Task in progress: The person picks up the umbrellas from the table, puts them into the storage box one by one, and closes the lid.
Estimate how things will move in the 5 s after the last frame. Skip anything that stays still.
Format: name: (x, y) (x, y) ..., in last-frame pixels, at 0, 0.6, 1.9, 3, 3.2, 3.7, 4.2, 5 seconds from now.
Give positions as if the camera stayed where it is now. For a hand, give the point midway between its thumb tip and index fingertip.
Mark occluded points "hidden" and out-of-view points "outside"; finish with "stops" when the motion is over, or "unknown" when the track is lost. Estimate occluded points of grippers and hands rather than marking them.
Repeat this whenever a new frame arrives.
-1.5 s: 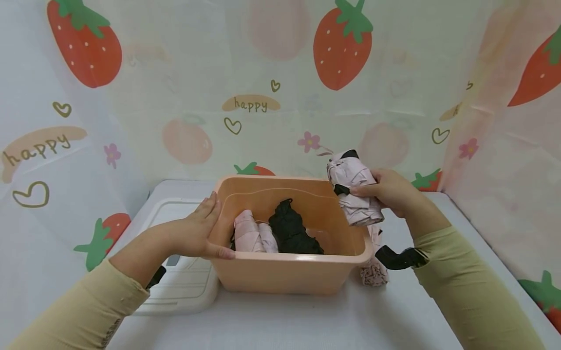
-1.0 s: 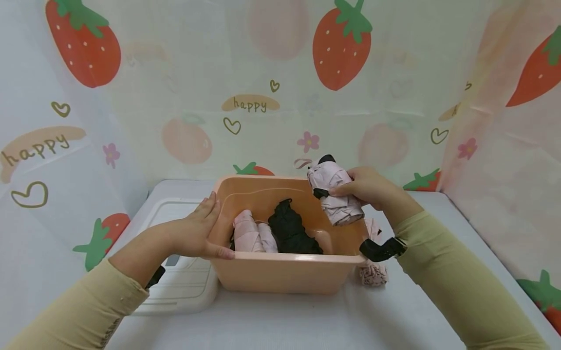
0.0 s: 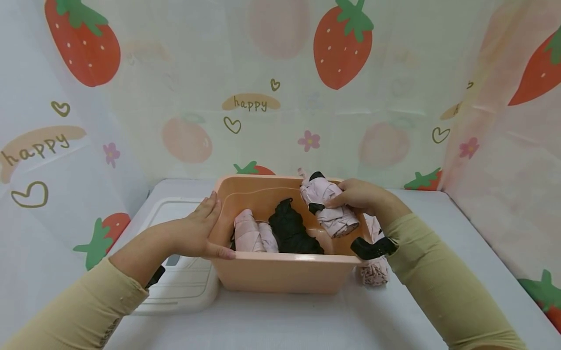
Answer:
pale pink folded umbrella with black patches: (330, 206) (326, 236) stops
right hand: (321, 204) (323, 181) (343, 169) (375, 209) (371, 222) (363, 238) (363, 243) (360, 246)

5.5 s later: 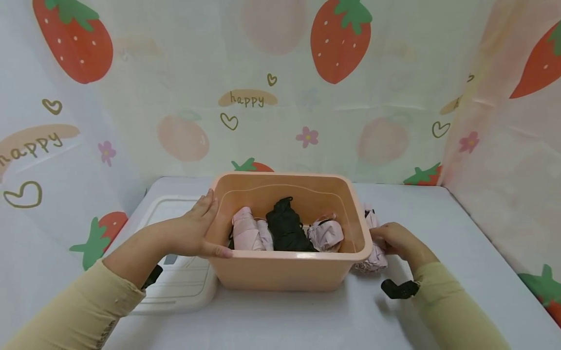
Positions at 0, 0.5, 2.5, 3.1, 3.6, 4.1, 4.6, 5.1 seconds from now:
pink folded umbrella with strap: (372, 244) (391, 188) (319, 206) (317, 226) stops
right hand: (362, 230) (379, 184) (310, 193) (318, 175) (321, 171) (325, 161) (339, 164) (345, 193)

